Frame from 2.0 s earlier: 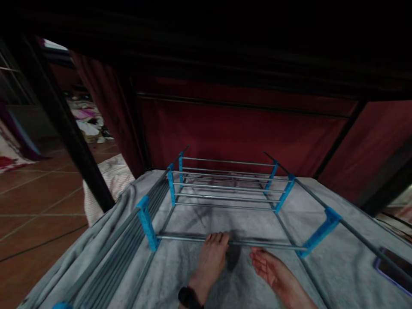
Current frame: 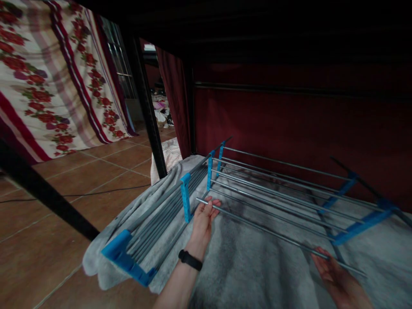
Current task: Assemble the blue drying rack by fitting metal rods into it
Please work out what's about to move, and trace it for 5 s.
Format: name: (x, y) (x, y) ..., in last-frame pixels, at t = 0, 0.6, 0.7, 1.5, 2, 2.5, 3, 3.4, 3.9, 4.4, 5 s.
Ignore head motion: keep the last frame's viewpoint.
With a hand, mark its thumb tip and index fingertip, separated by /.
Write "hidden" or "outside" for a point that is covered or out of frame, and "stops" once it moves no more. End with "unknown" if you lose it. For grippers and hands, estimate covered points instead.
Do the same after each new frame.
gray metal rod: (259, 227) (253, 222) (249, 220) (255, 216) (253, 215) (255, 216) (257, 218) (264, 221) (271, 226) stops
left hand: (212, 203)/(211, 200) (219, 207)/(217, 203) (223, 209)/(221, 205) (224, 206)/(226, 204) (220, 204)/(221, 202) (222, 205)/(224, 203) (223, 207)/(223, 204) (230, 212)/(231, 210) (234, 216)/(236, 213) (230, 212)/(227, 211) (234, 212)/(229, 212)
right hand: (326, 259)/(329, 254) (319, 253)/(322, 252) (311, 247)/(314, 247) (343, 248)/(347, 252) (337, 248)/(346, 255) (332, 246)/(340, 249) (334, 246)/(343, 248) (327, 242)/(332, 245) (316, 240)/(318, 241) (321, 245)/(321, 245) (308, 244)/(316, 248)

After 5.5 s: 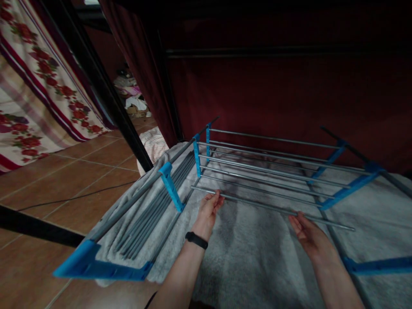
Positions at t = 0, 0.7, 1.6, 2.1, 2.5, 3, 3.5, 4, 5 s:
gray metal rod: (261, 204) (257, 204) (255, 210) (236, 188) (259, 138) (278, 203) (244, 201) (247, 203) (250, 204)
left hand: (221, 193)/(217, 196) (214, 191)/(214, 191) (227, 199)/(225, 198) (261, 206)/(265, 203) (245, 192)/(244, 177) (249, 205)/(257, 201) (234, 201)/(239, 199) (242, 204)/(240, 202) (236, 203)/(238, 201)
right hand: (297, 217)/(304, 216) (306, 219)/(307, 216) (303, 227)/(305, 225) (287, 224)/(287, 222) (280, 221)/(275, 220) (298, 217)/(295, 214) (313, 212)/(313, 212) (323, 212)/(324, 214) (336, 218)/(330, 216)

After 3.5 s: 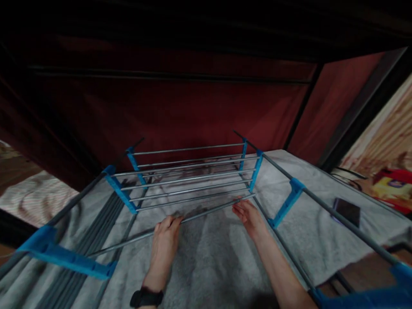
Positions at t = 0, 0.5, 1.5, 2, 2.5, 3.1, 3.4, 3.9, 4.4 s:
gray metal rod: (187, 220) (190, 220) (194, 219) (197, 214) (204, 213) stops
left hand: (178, 225)/(184, 219) (186, 224)/(185, 222) (181, 226)/(185, 222) (156, 227)/(157, 224) (143, 229)/(129, 223) (132, 230)/(120, 231) (133, 230)/(125, 228) (128, 230)/(126, 228) (130, 230)/(118, 227)
right hand: (239, 201)/(240, 200) (245, 197)/(247, 198) (255, 197)/(252, 197) (262, 198)/(258, 198) (264, 203)/(261, 201) (261, 207)/(260, 203) (255, 208)/(254, 203) stops

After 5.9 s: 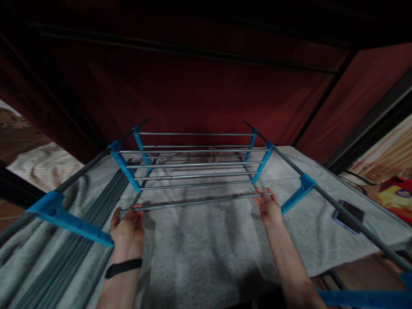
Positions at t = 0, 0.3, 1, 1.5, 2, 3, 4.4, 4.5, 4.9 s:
gray metal rod: (200, 202) (200, 201) (205, 199) (202, 203) (202, 206) (196, 206) (203, 201) (206, 202) (211, 201)
left hand: (136, 213)/(121, 207) (136, 212)/(121, 207) (169, 205)/(165, 206) (198, 206)/(194, 207) (195, 208)/(192, 210) (191, 210)/(189, 208) (183, 207)/(183, 206) (186, 207)/(185, 208) (179, 206)/(180, 204)
right hand: (262, 193)/(268, 190) (262, 194)/(268, 190) (247, 195)/(251, 195) (240, 197)/(242, 196) (239, 201)/(240, 197) (256, 195)/(256, 194) (249, 192)/(252, 192) (245, 193)/(248, 193) (244, 195)/(247, 195)

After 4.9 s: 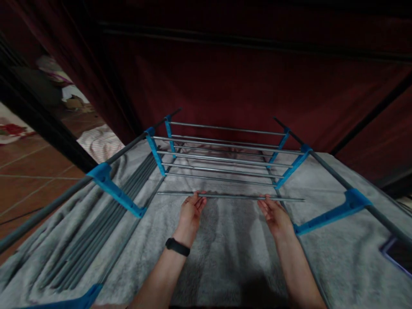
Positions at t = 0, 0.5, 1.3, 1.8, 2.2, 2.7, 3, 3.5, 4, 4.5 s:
gray metal rod: (229, 197) (234, 197) (232, 195) (223, 195) (219, 195) (211, 197) (205, 194) (216, 191) (223, 193) (233, 195)
left hand: (198, 195)/(199, 194) (179, 191)/(178, 191) (172, 190)/(172, 187) (190, 192)/(188, 192) (201, 194)/(200, 197) (211, 199)/(210, 198) (203, 195)/(203, 195) (189, 191)/(190, 188) (176, 188)/(178, 185) (177, 188)/(177, 187)
right hand: (265, 198)/(269, 198) (272, 202)/(274, 200) (271, 201)/(274, 200) (259, 199)/(262, 200) (254, 199)/(257, 201) (246, 201)/(248, 200) (257, 199)/(260, 200) (275, 198)/(274, 196) (284, 200)/(283, 198) (280, 202)/(280, 200)

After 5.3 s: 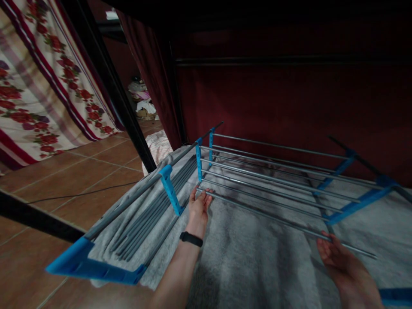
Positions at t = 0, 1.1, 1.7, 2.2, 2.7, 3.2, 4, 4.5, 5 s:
gray metal rod: (264, 215) (264, 213) (256, 209) (253, 208) (254, 208) (255, 208) (254, 207) (226, 172) (302, 166)
left hand: (205, 192)/(197, 187) (213, 196)/(212, 194) (222, 200)/(220, 199) (225, 202)/(225, 201) (225, 202)/(225, 201) (227, 202)/(227, 200) (255, 204)/(253, 204) (264, 209)/(269, 205) (248, 199)/(250, 185)
right hand: (329, 240)/(333, 239) (325, 237)/(327, 235) (318, 231)/(320, 231) (318, 229)/(318, 230) (318, 228)/(319, 230) (318, 228)/(320, 232) (310, 241)/(313, 238) (281, 230)/(278, 227) (294, 230)/(292, 226)

